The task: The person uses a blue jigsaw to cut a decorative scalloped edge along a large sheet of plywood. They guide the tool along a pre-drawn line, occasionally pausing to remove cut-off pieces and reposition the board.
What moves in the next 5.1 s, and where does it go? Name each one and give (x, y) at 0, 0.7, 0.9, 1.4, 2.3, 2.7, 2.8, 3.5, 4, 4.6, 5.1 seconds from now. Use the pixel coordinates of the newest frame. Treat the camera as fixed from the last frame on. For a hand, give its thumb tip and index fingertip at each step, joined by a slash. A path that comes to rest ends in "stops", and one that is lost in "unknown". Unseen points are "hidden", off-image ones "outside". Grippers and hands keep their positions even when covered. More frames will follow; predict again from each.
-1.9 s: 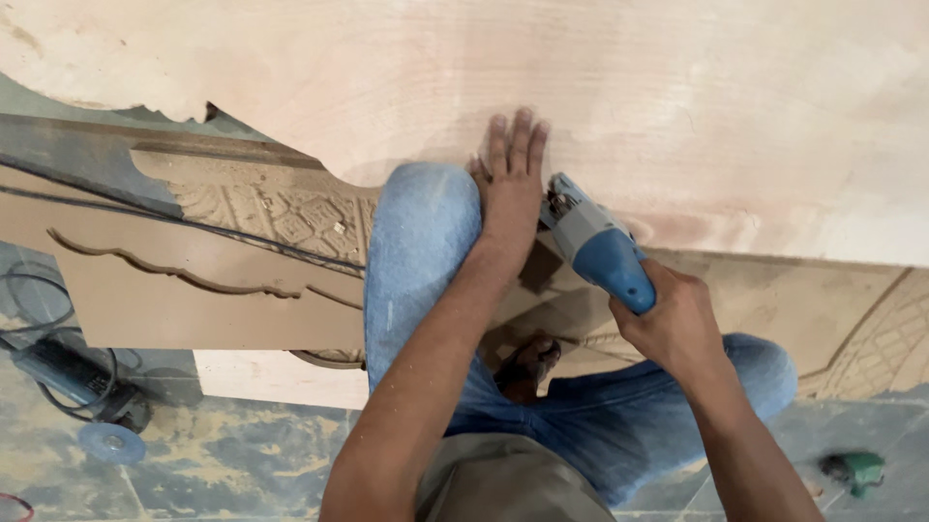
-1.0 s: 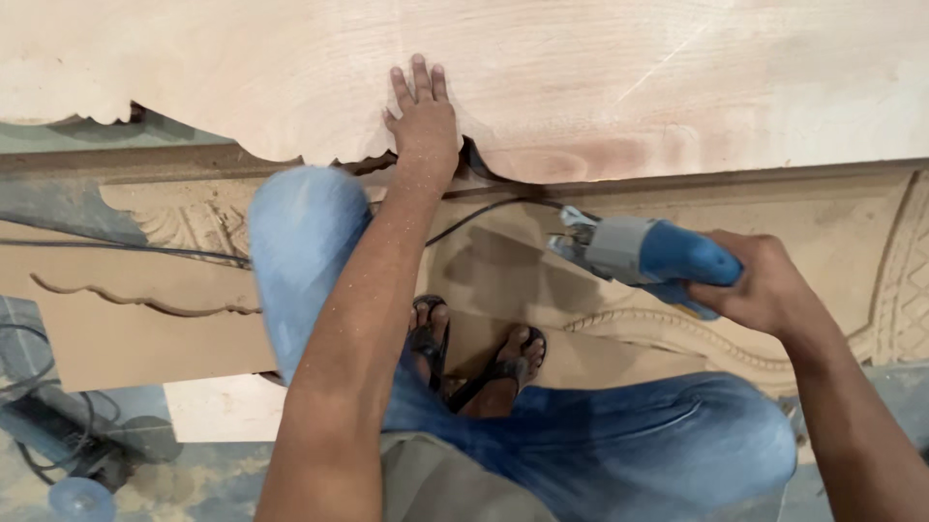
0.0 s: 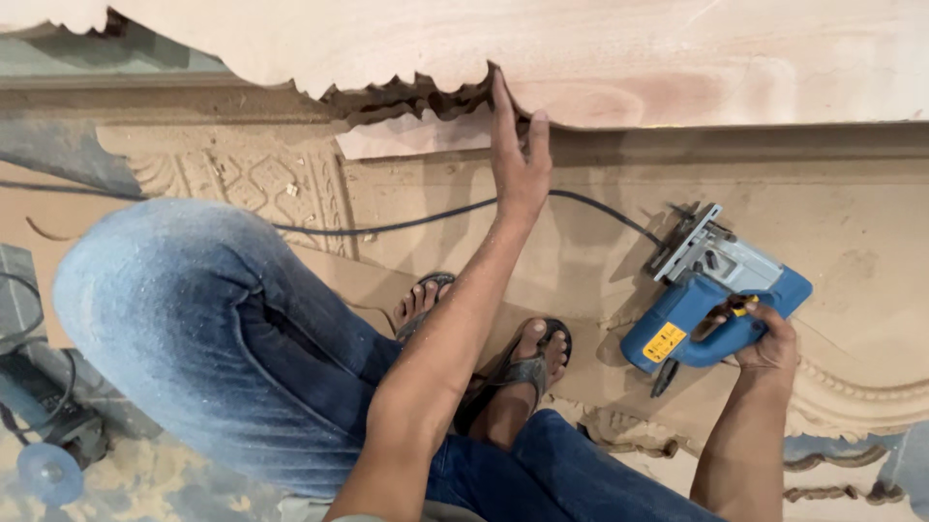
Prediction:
left hand: (538, 111)/(492, 71) (520, 116)/(526, 103) (547, 126)/(546, 117) (528, 121)/(523, 129) (558, 168)/(526, 115) (542, 141)/(526, 121) (523, 108)/(525, 103) (532, 110)/(545, 97) (526, 104)/(542, 92) (515, 94)/(523, 82) (431, 81)/(452, 78)
right hand: (751, 299)/(740, 286) (709, 221)/(723, 214) (596, 178)/(595, 169) (589, 130)/(593, 127) (578, 153)/(571, 133) (591, 154)/(587, 135) (597, 143)/(588, 127) (591, 106)/(577, 116) stops

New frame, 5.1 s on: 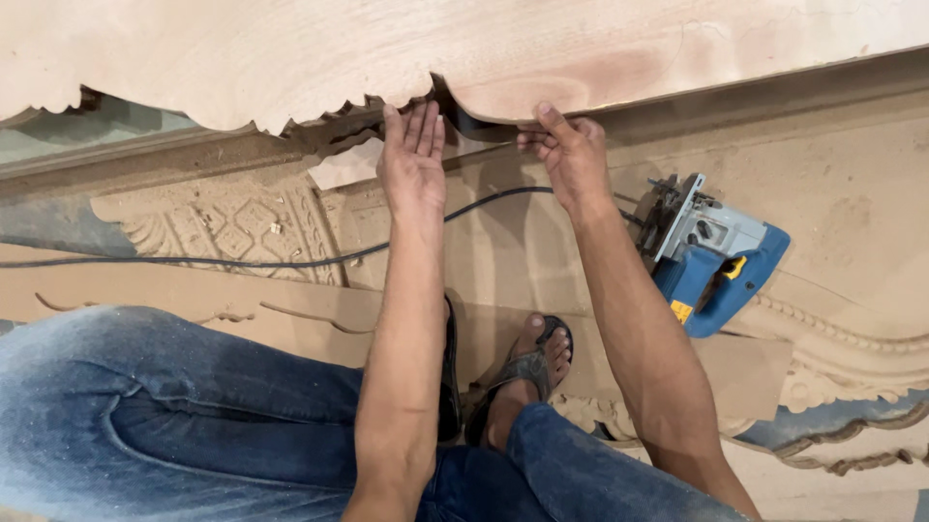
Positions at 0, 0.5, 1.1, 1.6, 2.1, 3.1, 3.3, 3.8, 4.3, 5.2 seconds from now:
left hand: (385, 103)/(408, 98) (387, 92)/(396, 101) (387, 94)/(403, 103) (405, 112)/(382, 96) (370, 113)/(320, 102) (453, 136)/(398, 99) (500, 152)/(486, 95) (538, 126)/(533, 73) (544, 135)/(554, 92) (618, 81)/(632, 26)
right hand: (543, 104)/(530, 115) (543, 104)/(532, 116) (543, 104)/(532, 118) (541, 100)/(531, 112) (542, 97)/(535, 109) (540, 98)/(532, 113) (543, 100)/(526, 117) (573, 106)/(536, 118) (585, 117)/(561, 111) (661, 86)/(621, 86)

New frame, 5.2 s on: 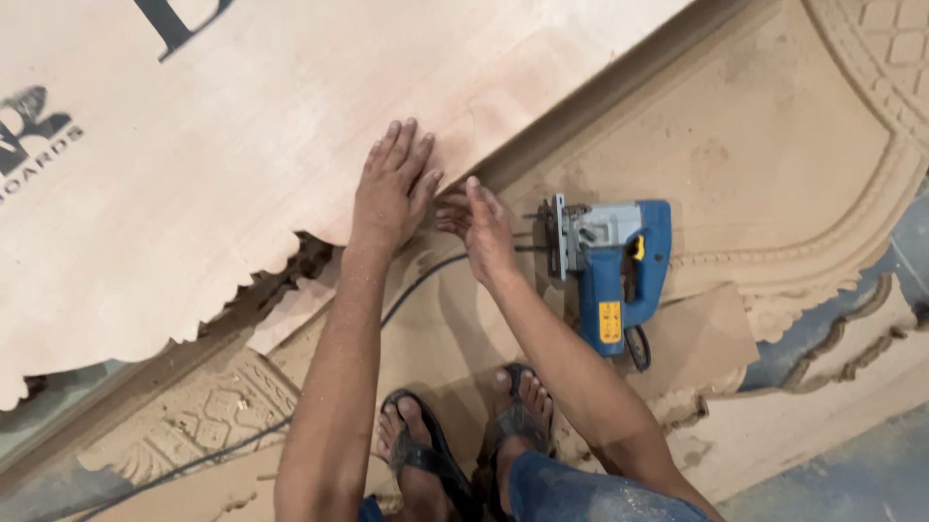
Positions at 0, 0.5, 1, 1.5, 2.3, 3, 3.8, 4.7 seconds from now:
blue and grey jigsaw: (614, 264) (614, 264) (614, 264) (614, 264) (614, 264) (603, 262) (425, 291) (365, 258)
left hand: (443, 166)/(431, 123) (440, 165)/(424, 119) (430, 53)/(430, 10) (410, 25)/outside (410, 43)/outside (508, 49)/(534, 11) (476, 76)/(500, 36) (413, 127)/(439, 84)
right hand: (467, 161)/(445, 169) (448, 143)/(442, 155) (451, 173)/(455, 195) (436, 218)/(458, 240) (447, 166)/(460, 195) (649, 226)/(680, 242) (404, 271)/(426, 283) (322, 235)/(328, 259)

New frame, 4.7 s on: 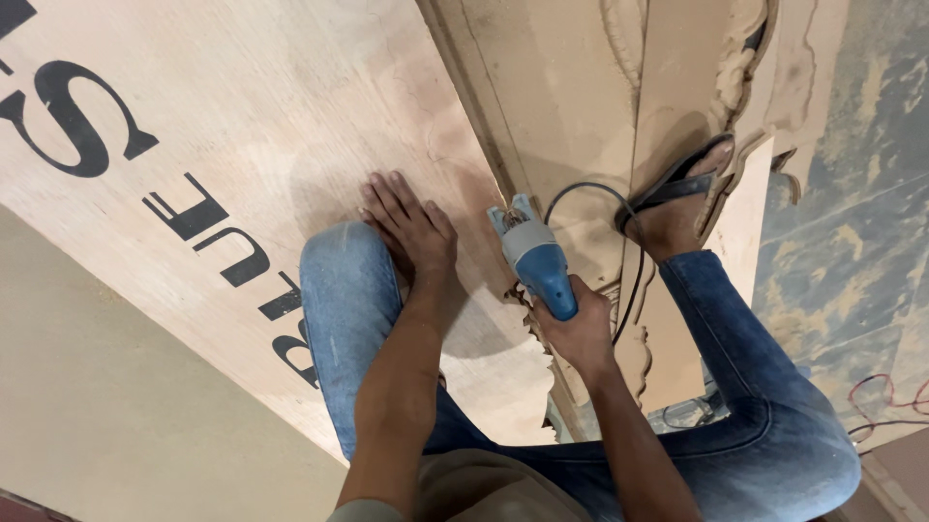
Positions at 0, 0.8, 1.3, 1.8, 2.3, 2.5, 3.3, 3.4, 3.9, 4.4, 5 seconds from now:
blue and grey jigsaw: (534, 258) (536, 250) (536, 246) (533, 243) (537, 248) (530, 241) (527, 236) stops
left hand: (429, 202)/(391, 172) (427, 203)/(396, 172) (430, 203)/(397, 173) (430, 204)/(401, 173) (430, 203)/(401, 171) (431, 199)/(399, 169) (445, 202)/(407, 171) stops
right hand: (536, 301)/(551, 298) (538, 289)/(552, 289) (536, 285)/(553, 285) (534, 282)/(551, 283) (541, 292)/(554, 284) (535, 282)/(549, 272) (535, 278)/(549, 268) stops

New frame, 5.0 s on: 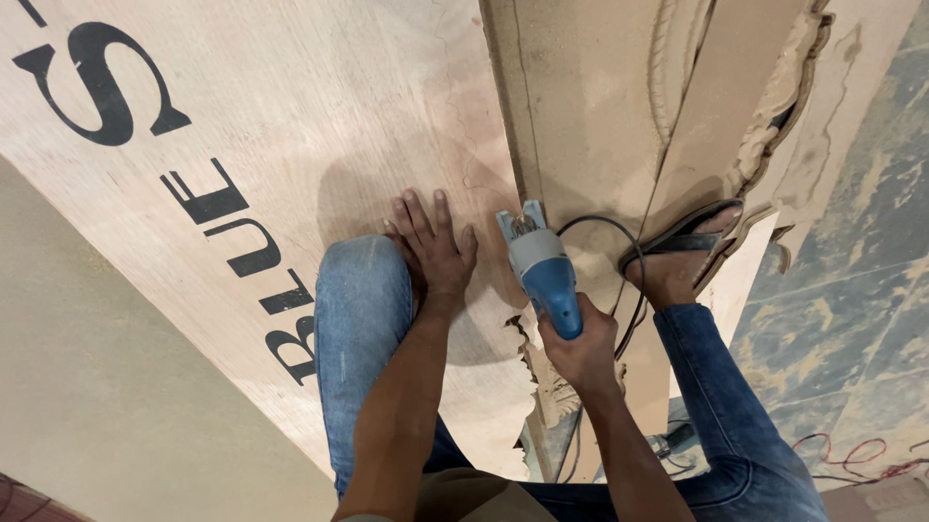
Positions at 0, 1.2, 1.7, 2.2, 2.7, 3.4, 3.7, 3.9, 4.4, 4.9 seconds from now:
blue and grey jigsaw: (540, 267) (542, 258) (542, 256) (542, 254) (541, 251) (542, 246) (541, 243) stops
right hand: (543, 314)/(559, 315) (548, 307)/(563, 302) (546, 305)/(563, 302) (549, 300)/(565, 298) (549, 298)/(563, 296) (554, 292)/(568, 285) (557, 288)/(569, 281) (555, 287)/(570, 281) (557, 284)/(571, 276) (559, 280)/(575, 276)

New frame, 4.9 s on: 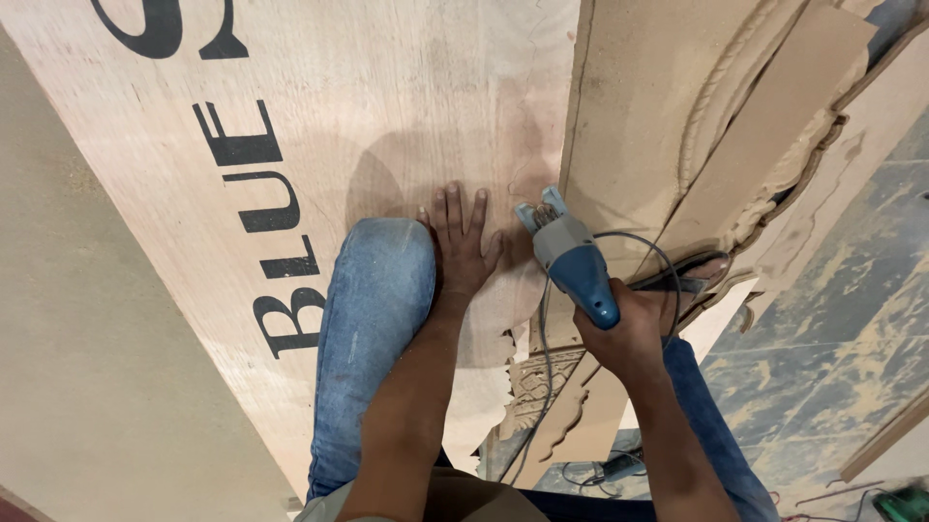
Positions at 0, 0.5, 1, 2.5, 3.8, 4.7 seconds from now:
blue and grey jigsaw: (569, 257) (570, 253) (569, 250) (568, 240) (566, 237) (568, 230)
right hand: (580, 302)/(595, 301) (582, 299)/(599, 293) (583, 296)/(601, 290) (593, 287)/(603, 270) (592, 285)/(601, 263) (602, 276)/(609, 251)

